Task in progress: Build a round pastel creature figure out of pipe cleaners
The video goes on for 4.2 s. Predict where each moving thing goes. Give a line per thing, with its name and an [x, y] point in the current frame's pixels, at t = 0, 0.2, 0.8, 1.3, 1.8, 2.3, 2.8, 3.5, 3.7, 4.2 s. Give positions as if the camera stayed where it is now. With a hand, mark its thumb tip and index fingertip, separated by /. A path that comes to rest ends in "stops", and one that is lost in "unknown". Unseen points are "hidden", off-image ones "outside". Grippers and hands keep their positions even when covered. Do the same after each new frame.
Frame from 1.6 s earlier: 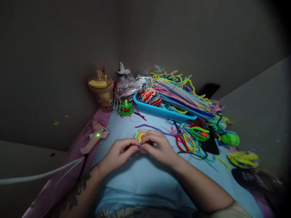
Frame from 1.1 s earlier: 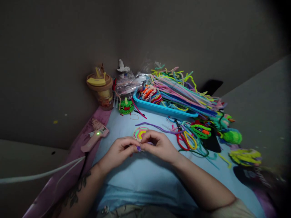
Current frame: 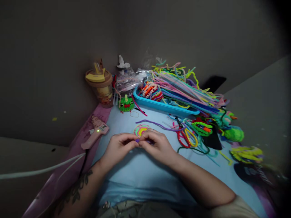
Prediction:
purple pipe cleaner: [138, 141] [138, 140] [139, 140] [137, 139] [140, 142] [148, 155] [161, 172] [157, 162] [156, 160] [158, 161]
left hand: [138, 143]/[140, 140] [137, 141]/[140, 141] [140, 138]/[141, 141] [136, 137]/[137, 143] [139, 139]/[140, 146] [148, 157]/[147, 162] [163, 175]/[156, 178] [161, 157]/[153, 164] [159, 160]/[152, 165] [158, 167]/[161, 162]
right hand: [140, 141]/[140, 144] [142, 140]/[141, 143] [143, 140]/[143, 141] [138, 143]/[139, 146] [140, 144]/[145, 145] [149, 158]/[146, 160] [160, 173]/[162, 179] [158, 162]/[157, 163] [157, 160]/[156, 160] [158, 164]/[157, 163]

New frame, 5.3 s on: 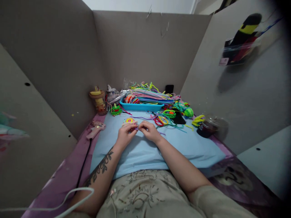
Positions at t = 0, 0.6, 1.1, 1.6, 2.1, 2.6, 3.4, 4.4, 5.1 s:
left hand: [138, 130]/[138, 127] [137, 129]/[138, 128] [139, 129]/[137, 127] [138, 129]/[138, 126] [137, 130]/[138, 127] [134, 125]/[135, 124] [136, 125]/[132, 123] [138, 126]/[136, 133] [135, 124]/[135, 127]

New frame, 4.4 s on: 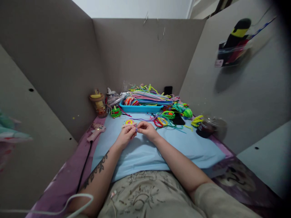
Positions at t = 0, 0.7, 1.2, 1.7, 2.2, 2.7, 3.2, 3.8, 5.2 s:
left hand: [137, 128]/[135, 135] [135, 126]/[134, 129] [138, 132]/[138, 127] [135, 129]/[136, 128] [136, 130]/[137, 131] [135, 128]/[137, 130] [135, 127]/[137, 130] [135, 128]/[135, 124] [133, 132]/[134, 131]
right hand: [136, 130]/[137, 129] [136, 129]/[136, 130] [138, 131]/[138, 131] [136, 131]/[137, 132] [135, 133]/[138, 134] [135, 132]/[138, 133] [133, 134]/[137, 135] [137, 127]/[138, 128] [134, 132]/[133, 131]

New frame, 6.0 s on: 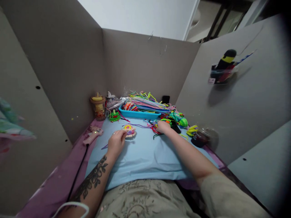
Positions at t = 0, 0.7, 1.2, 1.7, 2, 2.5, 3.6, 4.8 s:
purple pipe cleaner: [125, 134] [127, 134] [135, 136] [134, 139] [138, 140] [139, 142] [139, 146] [139, 146]
red and yellow scissors: [156, 128] [155, 135] [151, 146] [150, 146] [154, 145] [153, 143] [162, 134] [162, 134]
left hand: [126, 134]/[128, 134] [128, 134]/[129, 133] [134, 135]/[136, 136] [138, 137]/[139, 139] [139, 139]/[141, 140] [136, 141]/[138, 143] [137, 136]/[138, 135] [139, 137]/[136, 142]
right hand: [156, 126]/[158, 126] [152, 138]/[156, 140] [146, 152]/[151, 146] [145, 149]/[150, 149] [148, 145]/[154, 150] [146, 144]/[156, 150] [141, 132]/[139, 130] [139, 138]/[137, 135]

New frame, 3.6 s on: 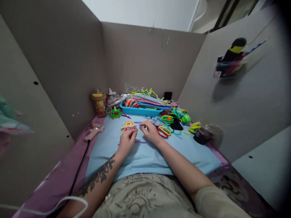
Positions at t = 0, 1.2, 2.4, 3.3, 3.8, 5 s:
purple pipe cleaner: [138, 142] [138, 142] [138, 142] [138, 142] [138, 142] [131, 137]
small purple pipe cleaner coil: [142, 127] [138, 133] [138, 133] hidden hidden hidden
left hand: [137, 132]/[138, 132] [138, 133]/[136, 138] [139, 133]/[137, 139] [130, 131]/[133, 129] [127, 131]/[128, 129] [124, 137]/[123, 139]
right hand: [141, 128]/[139, 127] [138, 134]/[137, 131] [138, 135]/[136, 134] [139, 134]/[137, 128] [139, 134]/[137, 130] [138, 138]/[136, 137]

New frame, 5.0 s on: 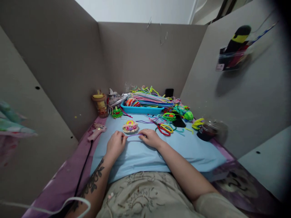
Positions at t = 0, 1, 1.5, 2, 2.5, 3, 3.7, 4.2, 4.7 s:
purple pipe cleaner: [131, 136] [134, 136] [136, 134] [140, 129] stops
left hand: [126, 136]/[125, 138] [133, 138]/[135, 139] [135, 136]/[137, 137] [138, 131]/[140, 132] [138, 132]/[140, 135] [139, 132]/[141, 134] stops
right hand: [140, 137]/[138, 135] [139, 135]/[137, 136] [140, 132]/[139, 134] [143, 127]/[143, 128] [143, 131]/[141, 132] [143, 130]/[142, 131] [143, 128]/[143, 131] [144, 129]/[142, 128] [143, 129]/[142, 131]

